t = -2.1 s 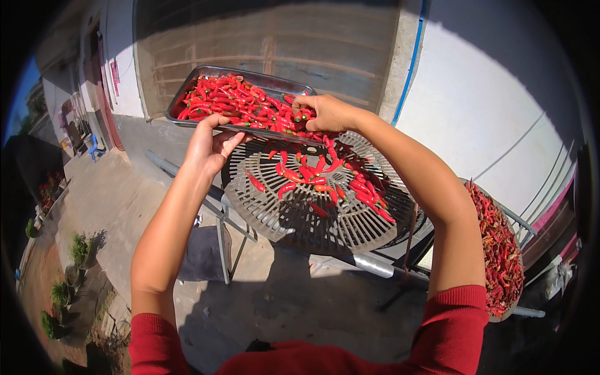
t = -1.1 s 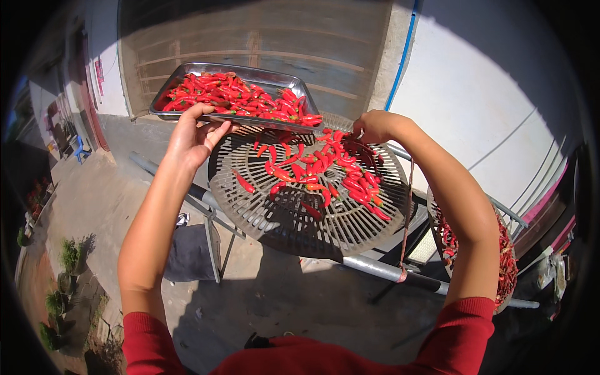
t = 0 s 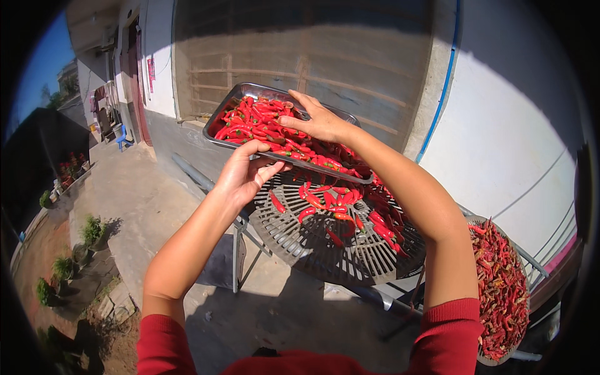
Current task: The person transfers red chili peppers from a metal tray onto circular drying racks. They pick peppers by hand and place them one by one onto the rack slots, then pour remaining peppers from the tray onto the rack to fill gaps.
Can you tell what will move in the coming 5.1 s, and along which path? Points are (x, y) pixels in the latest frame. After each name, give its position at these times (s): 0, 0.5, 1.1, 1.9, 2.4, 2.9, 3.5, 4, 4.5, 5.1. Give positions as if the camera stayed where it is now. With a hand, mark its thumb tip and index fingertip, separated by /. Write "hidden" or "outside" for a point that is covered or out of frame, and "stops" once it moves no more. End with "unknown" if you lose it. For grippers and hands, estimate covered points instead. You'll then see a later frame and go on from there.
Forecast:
rectangular metal tray: (284, 131) (277, 120) (260, 118) (249, 114) (249, 117) (256, 115) (242, 116) (242, 115) (246, 115) (289, 109)
pile of fresh red chili peppers: (277, 134) (268, 123) (270, 132) (258, 128) (260, 131) (258, 127) (249, 131) (251, 131) (256, 130) (281, 127)
left hand: (267, 142)/(273, 143) (260, 130)/(265, 133) (240, 129)/(244, 128) (228, 126)/(232, 127) (228, 128)/(233, 128) (236, 128)/(241, 130) (228, 132)/(233, 133) (228, 133)/(231, 133) (228, 132)/(232, 133) (263, 130)/(267, 131)
right hand: (282, 127)/(293, 95) (282, 138)/(276, 121) (335, 142)/(336, 134) (369, 155)/(361, 150) (347, 158)/(342, 156) (298, 138)/(299, 110) (291, 145)/(280, 127) (318, 160)/(314, 151) (356, 191)/(349, 187) (310, 156)/(302, 123)

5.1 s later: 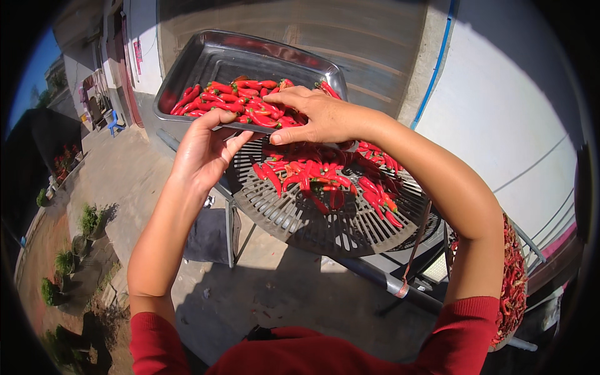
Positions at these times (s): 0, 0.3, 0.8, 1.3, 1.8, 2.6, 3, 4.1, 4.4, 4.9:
rectangular metal tray: (253, 84) (279, 82) (309, 95) (290, 91) (288, 94) (322, 91) (331, 74) (288, 66) (242, 64) (217, 74)
pile of fresh red chili peppers: (246, 104) (278, 102) (306, 116) (294, 117) (297, 119) (328, 117) (331, 97) (308, 95) (264, 94) (239, 103)
left hand: (225, 109)/(231, 109) (251, 106)/(254, 107) (274, 116)/(276, 118) (251, 112)/(252, 112) (247, 113)/(250, 114) (286, 105)/(288, 109) (308, 89)/(311, 90) (274, 82)/(275, 80) (230, 88)/(231, 84) (206, 99)/(210, 94)
right hand: (277, 133)/(273, 97) (319, 138)/(310, 117) (350, 165)/(344, 147) (375, 188)/(369, 177) (409, 178)/(404, 176) (412, 143)/(408, 136) (360, 118)/(361, 101) (352, 113)/(348, 106) (320, 112)/(314, 106) (292, 115)/(287, 110)

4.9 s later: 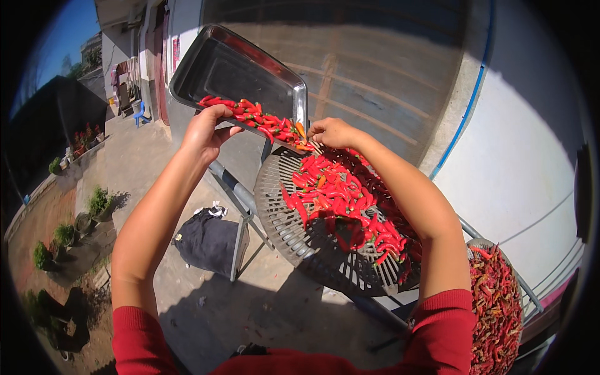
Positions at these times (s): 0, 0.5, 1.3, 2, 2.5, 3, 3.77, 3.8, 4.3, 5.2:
rectangular metal tray: (242, 86) (242, 80) (229, 89) (219, 90) (229, 109) (255, 123) (294, 109) (295, 109) (327, 116) (284, 115)
pile of fresh red chili peppers: (260, 120) (250, 117) (262, 129) (254, 132) (253, 153) (275, 172) (305, 164) (307, 164) (334, 177) (305, 168)
left hand: (227, 110)/(232, 106) (229, 111)/(234, 108) (220, 116)/(223, 115) (209, 121)/(214, 120) (205, 141)/(210, 140) (223, 155)/(229, 153) (258, 142)/(268, 140) (260, 141)/(270, 139) (287, 143)/(295, 143) (248, 140)/(252, 143)
right hand: (314, 142)/(309, 136) (282, 148)/(273, 121) (307, 146)/(304, 134) (297, 127)/(297, 119) (281, 166)/(280, 146) (325, 194)/(323, 188) (336, 193)/(340, 168) (337, 193)/(342, 171) (370, 225)/(381, 209) (338, 238)/(339, 230)

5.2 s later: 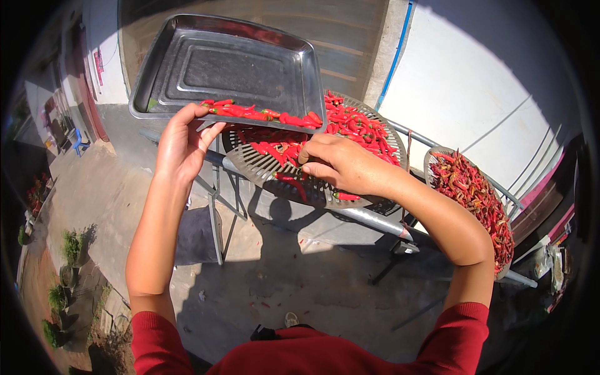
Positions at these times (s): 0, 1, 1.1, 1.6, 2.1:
rectangular metal tray: (230, 72) (211, 90) (210, 89) (218, 86) (211, 100)
pile of fresh red chili peppers: (261, 114) (244, 124) (241, 124) (250, 123) (236, 136)
left hand: (200, 105)/(205, 106) (172, 133)/(182, 129) (170, 135)/(182, 128) (178, 135)/(185, 129) (163, 155)/(169, 151)
right hand: (310, 169)/(309, 162) (353, 129)/(346, 122) (342, 128)/(335, 120) (346, 124)/(341, 115) (359, 109)/(356, 105)

